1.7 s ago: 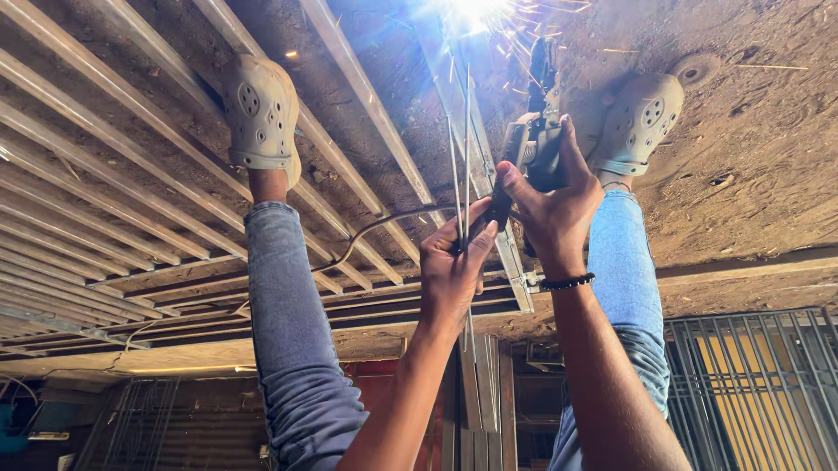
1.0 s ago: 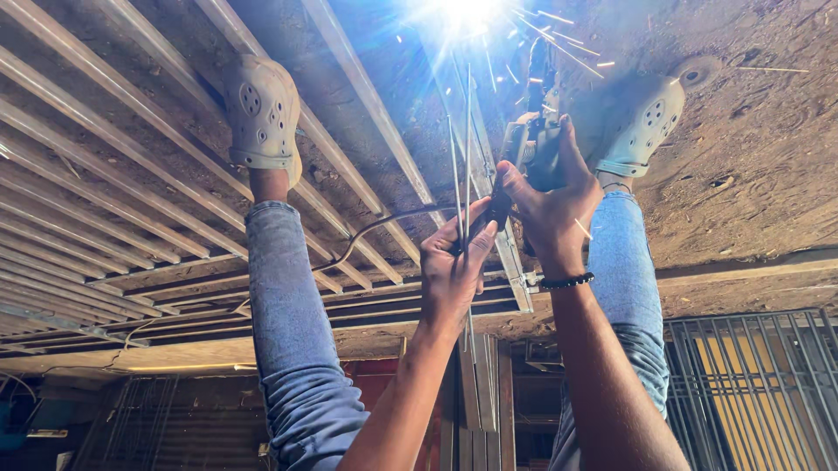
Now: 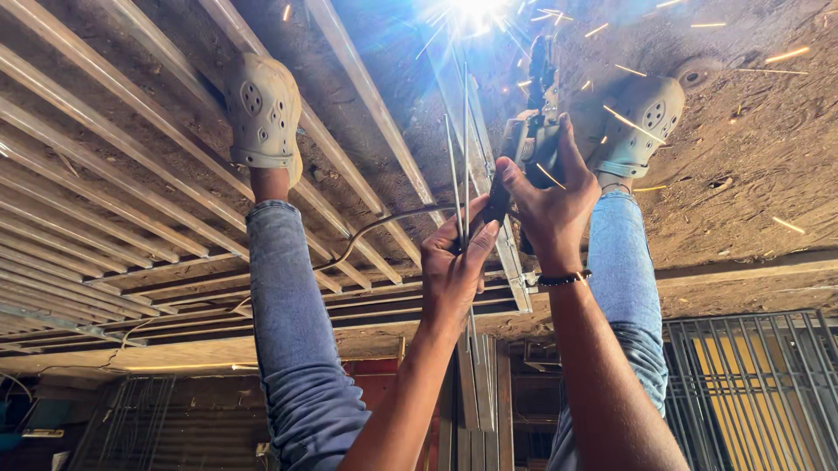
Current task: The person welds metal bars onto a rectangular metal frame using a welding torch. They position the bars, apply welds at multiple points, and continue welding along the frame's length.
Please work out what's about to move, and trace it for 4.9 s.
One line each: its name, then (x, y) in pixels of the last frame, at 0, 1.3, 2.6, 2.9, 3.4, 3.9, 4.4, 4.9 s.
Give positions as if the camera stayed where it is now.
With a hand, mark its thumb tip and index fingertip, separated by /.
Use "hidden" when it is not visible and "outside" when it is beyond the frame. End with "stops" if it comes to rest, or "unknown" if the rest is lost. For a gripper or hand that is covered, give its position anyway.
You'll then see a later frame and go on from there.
right hand: (500, 163)/(568, 115) (495, 160)/(564, 114) (496, 154)/(558, 107) stops

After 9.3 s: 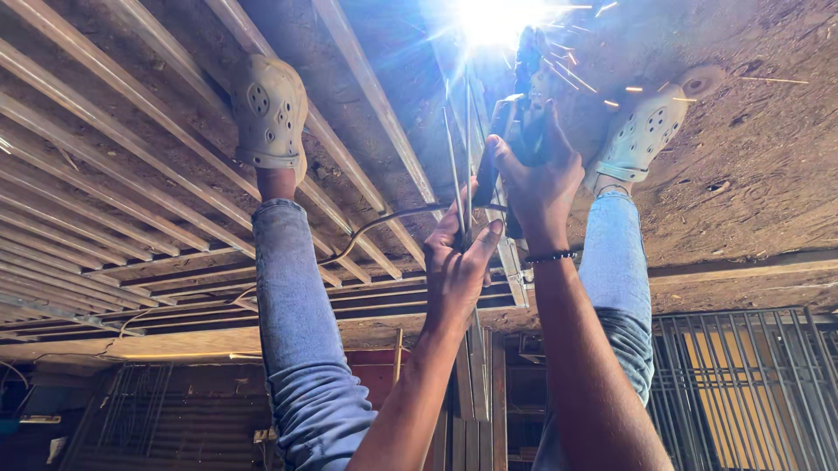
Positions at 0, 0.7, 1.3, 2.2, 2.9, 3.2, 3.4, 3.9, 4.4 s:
right hand: (491, 139)/(550, 100) (493, 141)/(540, 106) (493, 135)/(520, 114) (492, 130)/(531, 101) (491, 130)/(513, 116) (486, 128)/(541, 89) (489, 131)/(536, 94) (486, 124)/(537, 97) (489, 124)/(509, 115)

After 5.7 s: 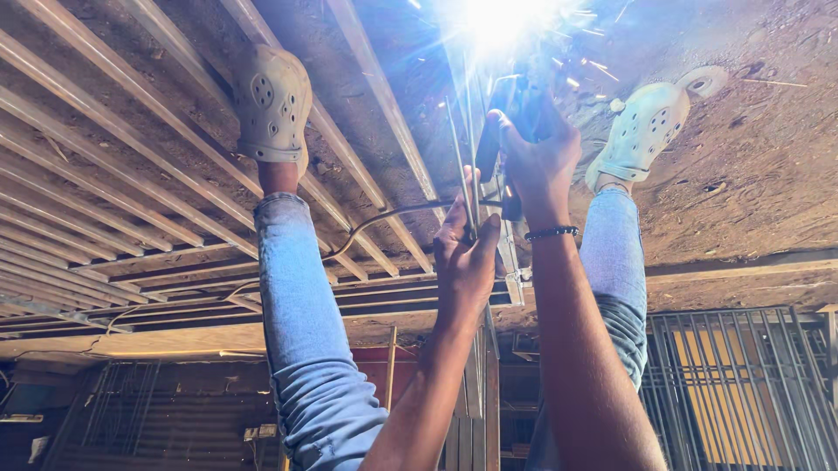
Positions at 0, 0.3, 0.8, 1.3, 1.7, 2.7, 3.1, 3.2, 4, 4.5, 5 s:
black welding electrode holder: (521, 110) (518, 109) (517, 107) (516, 105) (511, 100) (511, 101) (514, 98) (528, 112) (591, 230) (576, 240) (579, 242)
gray welding rod: (474, 194) (471, 193) (474, 190) (473, 190) (469, 187) (468, 187) (464, 184) (464, 200) (508, 235) (483, 226) (474, 232)
gray welding rod: (471, 230) (469, 228) (471, 226) (470, 227) (467, 223) (466, 224) (461, 221) (459, 219) (500, 245) (457, 246) (434, 244)
short welding electrode stub: hidden hidden hidden hidden hidden hidden hidden (543, 2) (619, 157) (613, 143) (621, 58)
left hand: (500, 216)/(471, 170) (498, 218)/(463, 172) (498, 213)/(476, 170) (493, 216)/(473, 175) (494, 212)/(471, 183) (489, 212)/(470, 170) (485, 205)/(463, 164) (487, 203)/(474, 174) (516, 247)/(518, 252) (490, 231)/(478, 238) (471, 233)/(460, 249)
right hand: (497, 115)/(514, 100) (495, 113)/(516, 104) (494, 106)/(512, 95) (496, 108)/(514, 91) (490, 102)/(505, 88) (491, 105)/(503, 98) (495, 101)/(508, 87) (517, 114)/(522, 97) (587, 276)/(575, 241) (581, 266)/(556, 239) (601, 296)/(557, 240)

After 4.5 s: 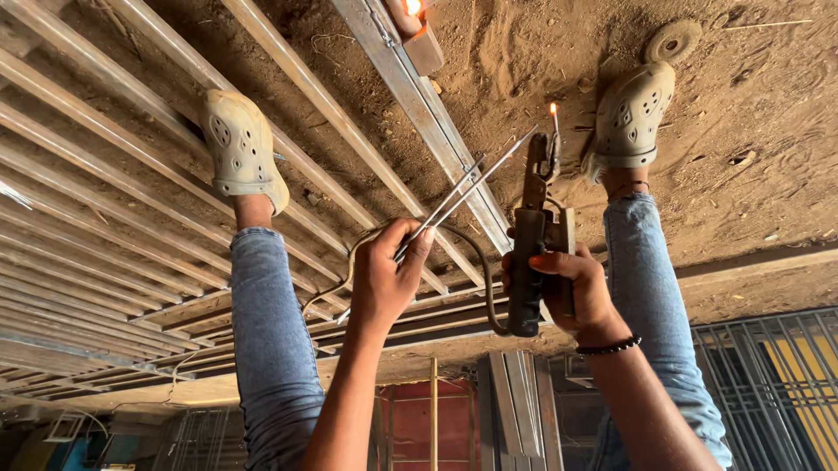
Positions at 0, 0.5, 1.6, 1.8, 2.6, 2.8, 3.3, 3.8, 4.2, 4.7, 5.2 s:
black welding electrode holder: (533, 233) (526, 234) (531, 233) (527, 242) (548, 228) (542, 217) (626, 174) (680, 183) (686, 177) (687, 177) (674, 178)
gray welding rod: (426, 229) (411, 236) (357, 258) (348, 261) (304, 202) (312, 167) (453, 69) outside (637, 6) (655, 14) (635, 21)
gray welding rod: (399, 254) (368, 254) (328, 262) (323, 262) (278, 202) (281, 179) (312, 67) (368, 76) (336, 95) (365, 138) (385, 141)
short welding electrode stub: (555, 119) (542, 19) stops
left hand: (431, 233)/(426, 242) (405, 237)/(400, 256) (356, 249)/(360, 242) (358, 252)/(359, 249) (284, 198)/(285, 194) (303, 183)/(295, 163) (305, 82)/(291, 65) (371, 72)/(368, 66) (355, 75)/(353, 74) (375, 137)/(369, 110) (396, 126)/(391, 107)
right hand: (538, 261)/(515, 234) (552, 293)/(506, 235) (553, 282)/(544, 219) (549, 282)/(540, 220) (571, 279)/(568, 208) (559, 269)/(559, 208) (603, 222)/(609, 194) (640, 218)/(651, 200) (643, 217)/(657, 197) (646, 217)/(657, 197) (638, 216)/(646, 193)

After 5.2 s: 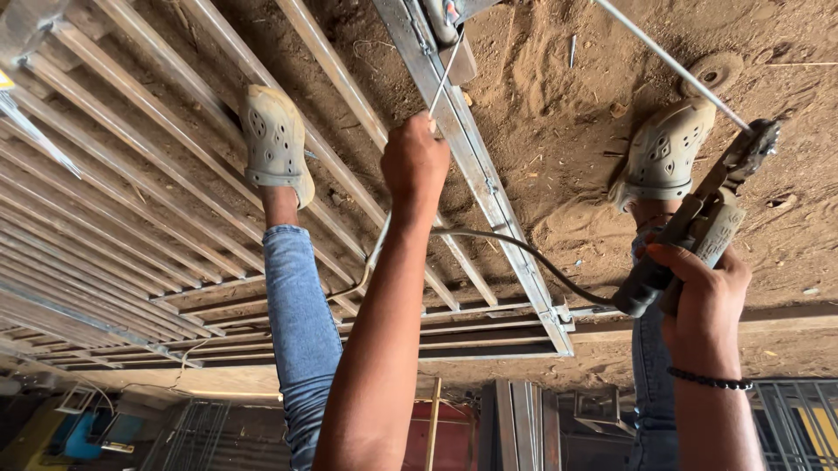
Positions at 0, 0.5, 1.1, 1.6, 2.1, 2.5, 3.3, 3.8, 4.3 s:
black welding electrode holder: (698, 216) (696, 214) (696, 213) (697, 212) (699, 206) (732, 216) (723, 209) (720, 216) (713, 223)
gray welding rod: (668, 59) (671, 61) (667, 63) (677, 66) (674, 57) (756, 53) (732, 48) (723, 51) (706, 60)
gray welding rod: (415, 154) (421, 152) (431, 145) (461, 135) (449, 126) (476, 128) (400, 169) (371, 168) (383, 148)
left hand: (427, 141)/(424, 123) (424, 147)/(423, 122) (435, 150)/(434, 129) (463, 136)/(474, 121) (456, 128)/(464, 122) (489, 130)/(481, 111) (407, 172)/(407, 162) (398, 168)/(389, 142) (402, 138)/(396, 114)
right hand: (657, 250)/(668, 228) (658, 249)/(666, 229) (656, 247)/(666, 228) (660, 246)/(667, 226) (663, 247)/(669, 228) (691, 249)/(700, 237) (687, 248)/(696, 232) (683, 250)/(687, 235) (674, 252)/(677, 233)

